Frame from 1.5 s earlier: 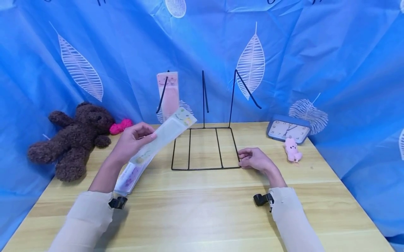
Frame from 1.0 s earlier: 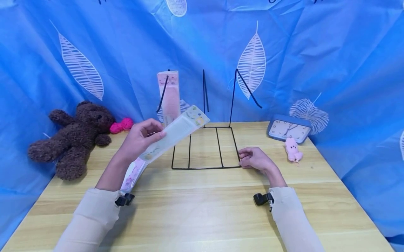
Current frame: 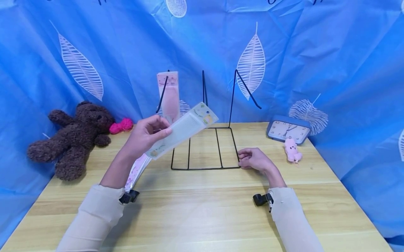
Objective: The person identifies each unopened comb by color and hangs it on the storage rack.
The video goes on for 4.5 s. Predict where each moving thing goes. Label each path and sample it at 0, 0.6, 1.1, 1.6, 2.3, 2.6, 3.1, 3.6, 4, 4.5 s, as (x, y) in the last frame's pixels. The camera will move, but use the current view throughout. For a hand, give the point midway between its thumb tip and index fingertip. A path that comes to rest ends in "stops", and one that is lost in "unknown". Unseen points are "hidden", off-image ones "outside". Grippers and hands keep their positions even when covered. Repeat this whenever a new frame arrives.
pale green packaged comb: (182, 130) (182, 130) (192, 128) (203, 119) (205, 109) (205, 105) (202, 101) stops
left hand: (168, 129) (172, 129) (182, 129) (195, 119) (198, 108) (199, 106) (197, 107) (186, 116) (171, 125) (154, 134)

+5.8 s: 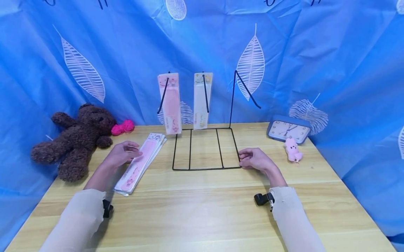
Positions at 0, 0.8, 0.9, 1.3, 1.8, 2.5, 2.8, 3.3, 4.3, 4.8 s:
pink packaged comb: (140, 162) (138, 161) (137, 160) (134, 153) (138, 148) (128, 135) (128, 133) (128, 128) (139, 136) (145, 133)
left hand: (139, 150) (136, 150) (135, 148) (132, 142) (136, 138) (120, 128) (117, 129) (114, 127) (126, 132) (133, 131)

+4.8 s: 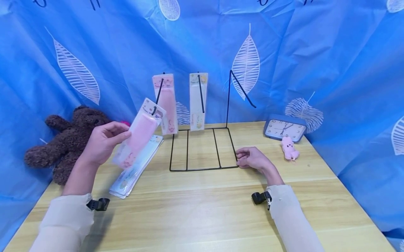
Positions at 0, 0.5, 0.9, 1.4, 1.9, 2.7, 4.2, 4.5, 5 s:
pink packaged comb: (140, 134) (156, 128) (163, 122) (165, 116) (167, 111) (166, 106) stops
left hand: (128, 132) (146, 129) (154, 123) (157, 117) (158, 112) (150, 120) (137, 153) (138, 156) (133, 154)

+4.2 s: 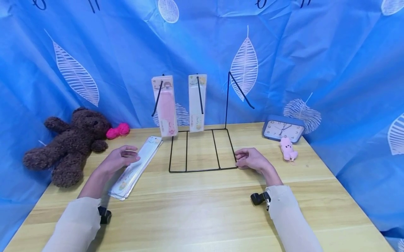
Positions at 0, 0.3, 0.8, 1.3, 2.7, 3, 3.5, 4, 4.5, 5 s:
pale green packaged comb: (136, 167) (136, 167) (134, 164) (128, 154) (143, 145) (158, 141) (173, 137) (176, 134) (181, 135) (195, 131)
left hand: (137, 154) (137, 157) (133, 156) (125, 146) (134, 141) (148, 139) (161, 137) (164, 133) (170, 134) (185, 132)

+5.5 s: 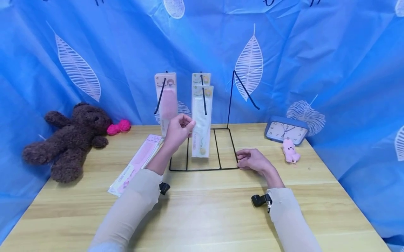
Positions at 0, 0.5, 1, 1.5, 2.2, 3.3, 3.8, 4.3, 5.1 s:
pale green packaged comb: (202, 122) (201, 110) (200, 105) stops
pink packaged comb: (136, 165) (136, 165) (136, 165) (136, 165) (136, 165) (133, 147) (122, 138) (122, 131) (142, 143)
left hand: (193, 122) (193, 114) (192, 113) (164, 134) (139, 156) (128, 144) (113, 138) (108, 141) (132, 147)

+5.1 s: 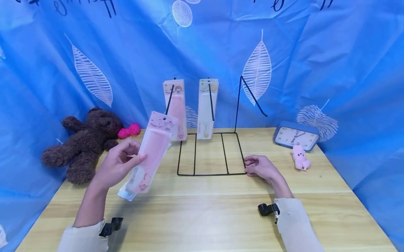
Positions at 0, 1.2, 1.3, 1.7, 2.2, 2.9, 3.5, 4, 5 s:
pink packaged comb: (151, 153) (170, 128) (171, 125) (173, 114) stops
pale green packaged comb: (127, 194) (127, 194) (127, 194) (127, 194) (127, 194) (147, 173) (135, 168) (158, 155) (187, 140)
left hand: (142, 153) (163, 128) (164, 125) (162, 125) (149, 153) (149, 166) (136, 159) (148, 154) (177, 136)

